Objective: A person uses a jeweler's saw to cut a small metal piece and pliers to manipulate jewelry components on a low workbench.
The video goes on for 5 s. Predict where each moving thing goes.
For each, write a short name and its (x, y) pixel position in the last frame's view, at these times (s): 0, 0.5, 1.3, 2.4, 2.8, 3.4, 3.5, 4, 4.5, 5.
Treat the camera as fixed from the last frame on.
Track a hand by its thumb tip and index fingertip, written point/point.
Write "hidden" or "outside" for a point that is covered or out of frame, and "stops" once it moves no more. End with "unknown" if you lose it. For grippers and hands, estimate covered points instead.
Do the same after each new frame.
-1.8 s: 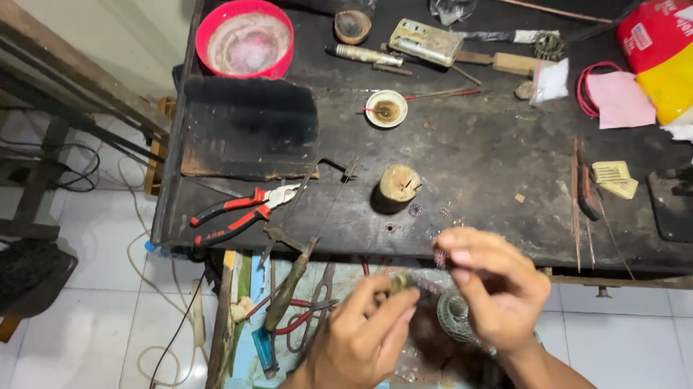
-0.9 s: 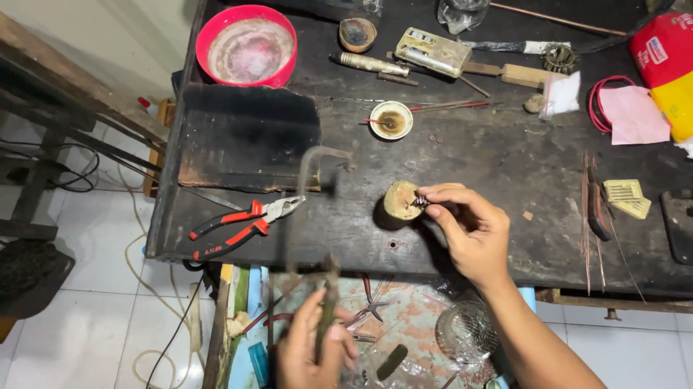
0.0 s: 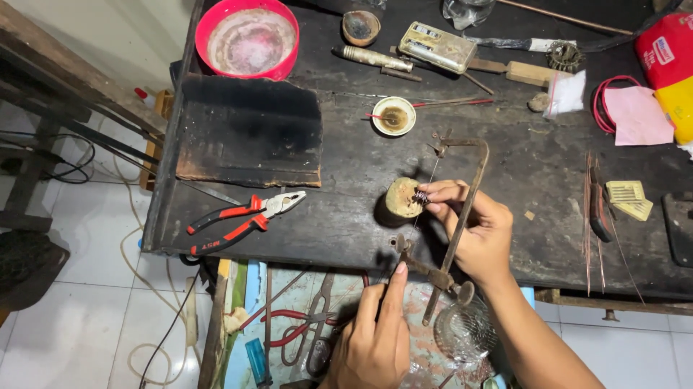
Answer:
jeweler's saw with green handle: (422, 269) (423, 269) (432, 259) (433, 275) (432, 282) (435, 287) (433, 295) (438, 277) (439, 275) (429, 296)
left hand: (390, 310)/(403, 267) (389, 312)/(403, 269) (402, 306)/(411, 261) (391, 315)/(408, 273) (391, 323)/(407, 280) (387, 327)/(407, 284) (382, 335)/(405, 293) (398, 318)/(411, 277) (398, 317)/(413, 274) (395, 329)/(406, 296)

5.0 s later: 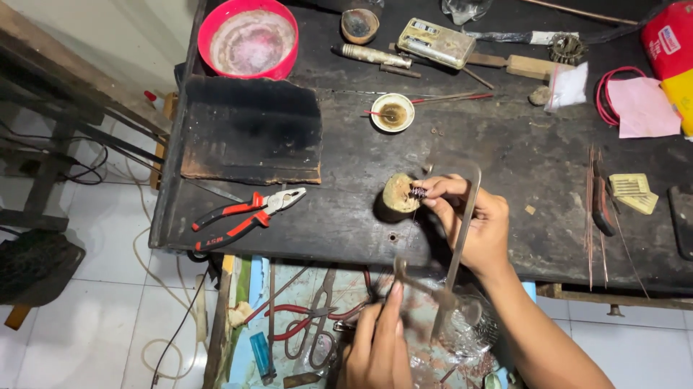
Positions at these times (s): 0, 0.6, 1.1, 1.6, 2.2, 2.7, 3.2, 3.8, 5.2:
jeweler's saw with green handle: (422, 285) (384, 259) (373, 270) (374, 261) (416, 290) (425, 272) (424, 274) (429, 269) (430, 269)
left hand: (391, 319)/(402, 287) (393, 309)/(390, 269) (387, 325)/(387, 282) (390, 314)/(389, 271) (390, 317)/(399, 289) (389, 308)/(400, 273) (397, 307)/(400, 273) (393, 309)/(405, 271) (394, 311)/(406, 269)

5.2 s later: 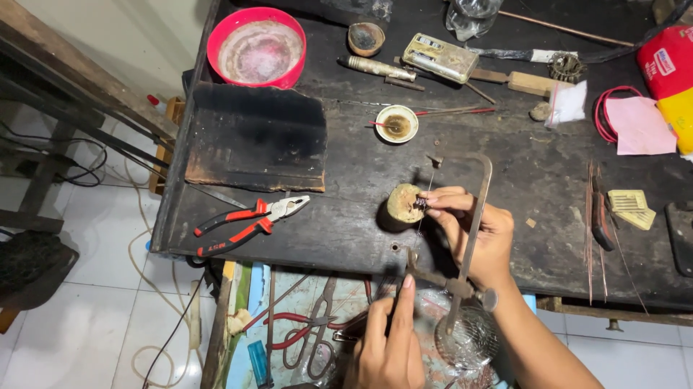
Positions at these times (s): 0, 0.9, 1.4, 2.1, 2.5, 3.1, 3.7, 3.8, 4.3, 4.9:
jeweler's saw with green handle: (435, 279) (437, 275) (435, 275) (437, 280) (436, 282) (430, 288) (427, 284) (420, 290) (386, 290) (380, 286)
left hand: (399, 321)/(411, 278) (398, 318)/(413, 274) (398, 314)/(411, 274) (398, 317)/(407, 276) (399, 316)/(410, 278) (397, 318)/(402, 289) (400, 317)/(406, 282) (396, 326)/(403, 289) (395, 338)/(392, 300) (393, 335)/(392, 294)

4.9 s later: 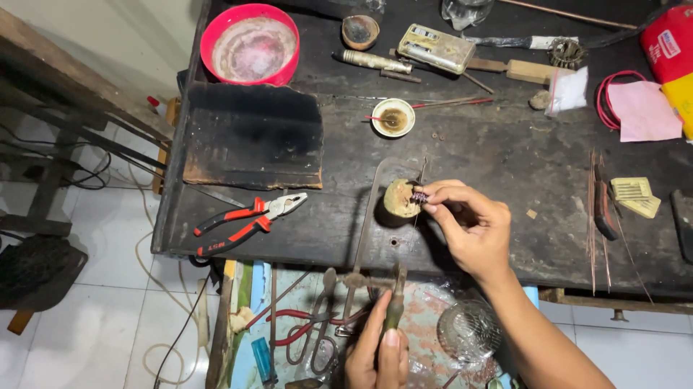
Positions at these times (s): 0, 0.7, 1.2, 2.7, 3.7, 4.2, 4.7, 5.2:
jeweler's saw with green handle: (377, 283) (377, 283) (431, 277) (418, 282) (379, 266) (376, 277) (375, 278) (364, 289)
left hand: (391, 331)/(390, 290) (393, 333)/(392, 293) (391, 316)/(407, 276) (397, 316)/(400, 282) (394, 314)/(392, 274) (392, 326)/(388, 286) (390, 327)/(387, 289) (381, 342)/(379, 300)

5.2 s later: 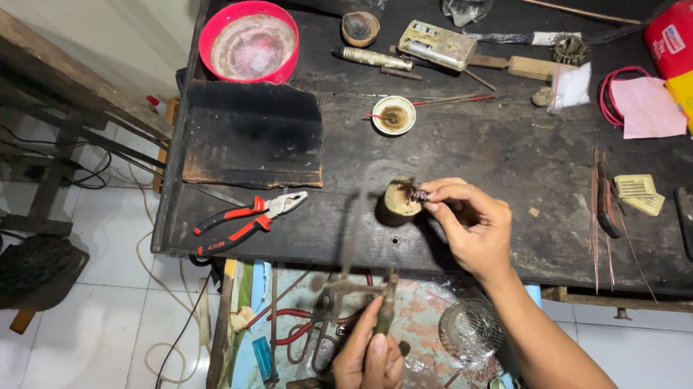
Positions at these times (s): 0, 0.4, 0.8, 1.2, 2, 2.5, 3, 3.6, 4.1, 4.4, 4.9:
jeweler's saw with green handle: (365, 287) (351, 282) (358, 278) (358, 277) (304, 245) stops
small coiled metal jewelry piece: (420, 196) (445, 196) (471, 246) (472, 255) (471, 259) (481, 308) (466, 312) (449, 316) (459, 344) (461, 350) (454, 342)
small olive-green block: (403, 350) (403, 350) (403, 350) (403, 350) (403, 350) (403, 350) (472, 332) (405, 281) (434, 321) (436, 324) (418, 312)
left hand: (381, 341)/(379, 299) (369, 327)/(363, 290) (374, 321)/(370, 285) (376, 321)/(368, 284) (332, 316)/(317, 302) (400, 368)/(403, 357) (421, 335)/(476, 330) (399, 308)/(427, 302) (445, 358)/(449, 346) (450, 369)/(453, 346) (419, 353)/(431, 328)
right hand: (428, 199)/(432, 203) (451, 205)/(468, 206) (469, 260)/(513, 257) (464, 269)/(520, 268) (465, 273)/(485, 263) (476, 319)/(494, 307) (450, 313)/(463, 292) (447, 325)/(462, 312) (453, 350)/(470, 344) (455, 370)/(474, 346) (457, 360)/(470, 335)

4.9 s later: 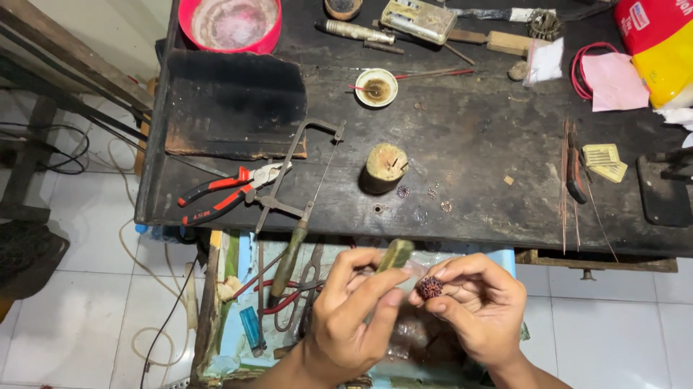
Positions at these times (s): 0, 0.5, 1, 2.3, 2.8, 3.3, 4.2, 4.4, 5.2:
jeweler's saw with green handle: (286, 207) (286, 207) (286, 206) (400, 219) (407, 214) (408, 210) (409, 213) (408, 214) (409, 235)
small coiled metal jewelry piece: (429, 287) (424, 145) (399, 157) stops
small olive-green block: (394, 258) (384, 314) (384, 314) hidden hidden hidden hidden hidden hidden
left hand: (394, 291)/(405, 270) (299, 289)/(287, 270) (289, 252)/(300, 227) (380, 255)/(383, 214) (382, 255)/(388, 213) (385, 255)/(388, 211) (385, 256)/(389, 213) (385, 257)/(388, 214) (377, 272)/(386, 231)
right hand: (431, 303)/(443, 281) (431, 150)/(428, 135) (408, 161)/(407, 153) (408, 160)/(406, 162) stops

